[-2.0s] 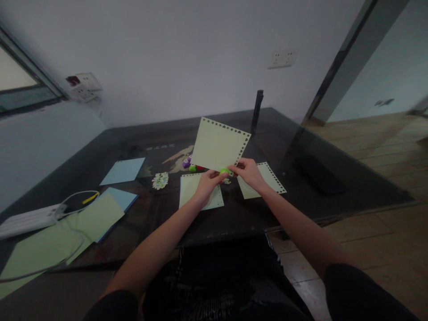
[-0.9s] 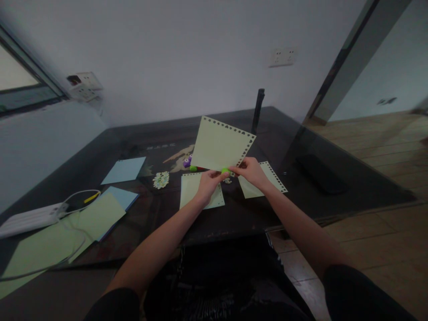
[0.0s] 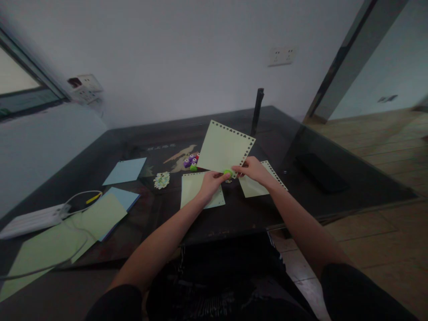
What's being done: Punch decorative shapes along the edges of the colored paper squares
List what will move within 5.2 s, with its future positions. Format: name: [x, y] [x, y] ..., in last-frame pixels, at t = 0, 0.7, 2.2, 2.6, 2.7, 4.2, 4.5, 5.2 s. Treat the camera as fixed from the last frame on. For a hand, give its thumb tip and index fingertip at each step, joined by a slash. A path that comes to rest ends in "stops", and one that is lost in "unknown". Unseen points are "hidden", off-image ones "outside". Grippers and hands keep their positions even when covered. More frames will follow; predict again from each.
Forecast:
light green paper square with punched edges: [225, 148] [225, 148] [233, 138] [227, 144] [226, 146] [258, 119] [264, 137] [260, 151]
green craft punch: [227, 174] [228, 174] [228, 180] [226, 179] [226, 179] [233, 159] [234, 158] [237, 157]
left hand: [232, 175]/[232, 173] [232, 176]/[231, 174] [229, 187]/[231, 168] [227, 187]/[229, 168] [227, 187]/[230, 168] [235, 160]/[234, 157] [239, 157]/[240, 159] [236, 153]/[237, 154]
right hand: [232, 169]/[235, 171] [232, 170]/[234, 171] [235, 160]/[235, 160] [235, 161]/[232, 158] [234, 162]/[231, 159] [266, 139]/[264, 139] [273, 150]/[270, 149] [267, 154]/[265, 154]

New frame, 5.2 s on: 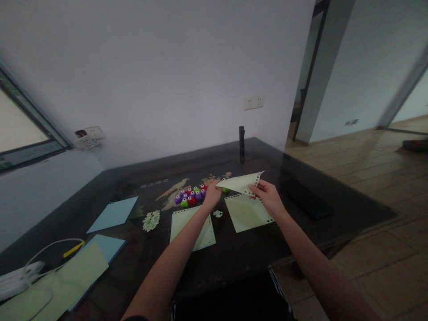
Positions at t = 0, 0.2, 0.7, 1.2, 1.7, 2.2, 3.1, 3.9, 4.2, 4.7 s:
light green paper square with punched edges: [242, 183] [231, 186] [222, 196] [227, 199] [242, 209] [242, 211] [240, 211] [240, 212] [233, 216] [233, 216]
left hand: [224, 185]/[226, 185] [208, 179]/[217, 185] [213, 191]/[214, 194] [218, 197]/[214, 192] [231, 207]/[229, 203] [229, 209]/[230, 204] [230, 210]/[231, 208] [230, 211]/[232, 210] [232, 212]/[232, 211] [193, 210]/[195, 206]
right hand: [248, 186]/[248, 185] [246, 190]/[244, 188] [247, 190]/[248, 191] [250, 190]/[250, 189] [262, 200]/[261, 196] [263, 201]/[261, 198] [262, 202]/[261, 199] [261, 202]/[260, 196] [262, 203]/[260, 200] [226, 197]/[225, 197]

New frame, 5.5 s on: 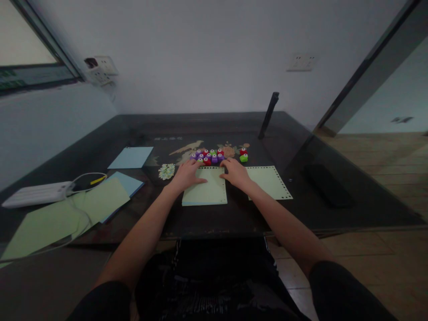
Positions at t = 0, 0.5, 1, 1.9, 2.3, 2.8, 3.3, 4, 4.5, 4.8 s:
light green paper square with punched edges: [205, 186] [205, 184] [219, 164] [211, 157] [191, 144] [193, 145] [193, 145] [200, 145] [207, 147] [209, 149]
red craft punch: [221, 153] [221, 153] hidden hidden hidden hidden hidden [234, 161] stops
left hand: [206, 181]/[204, 165] [205, 171]/[200, 165] [209, 170]/[208, 172] [204, 168]/[203, 168] [192, 158]/[191, 160] [192, 158]/[193, 159] [194, 159]/[194, 162] [202, 161]/[201, 166] [206, 165]/[204, 171] [207, 166]/[205, 172]
right hand: [221, 176]/[220, 167] [221, 171]/[225, 171] [234, 153]/[237, 153] [231, 159]/[232, 160] [229, 155]/[230, 156] [221, 153]/[222, 151] [221, 154]/[220, 152] [234, 162]/[233, 157] [232, 164]/[235, 160] [233, 164]/[235, 161]

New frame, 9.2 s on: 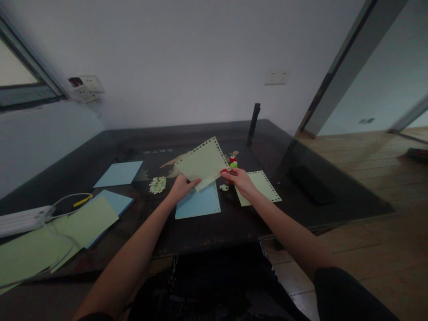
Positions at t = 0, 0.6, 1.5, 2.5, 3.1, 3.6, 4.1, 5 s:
right hand: [221, 174]/[223, 172] [221, 174]/[223, 173] [221, 174]/[223, 172] [222, 173]/[224, 170] [223, 173]/[224, 171] [221, 174]/[223, 168] [224, 174]/[224, 169] [230, 164]/[227, 174]

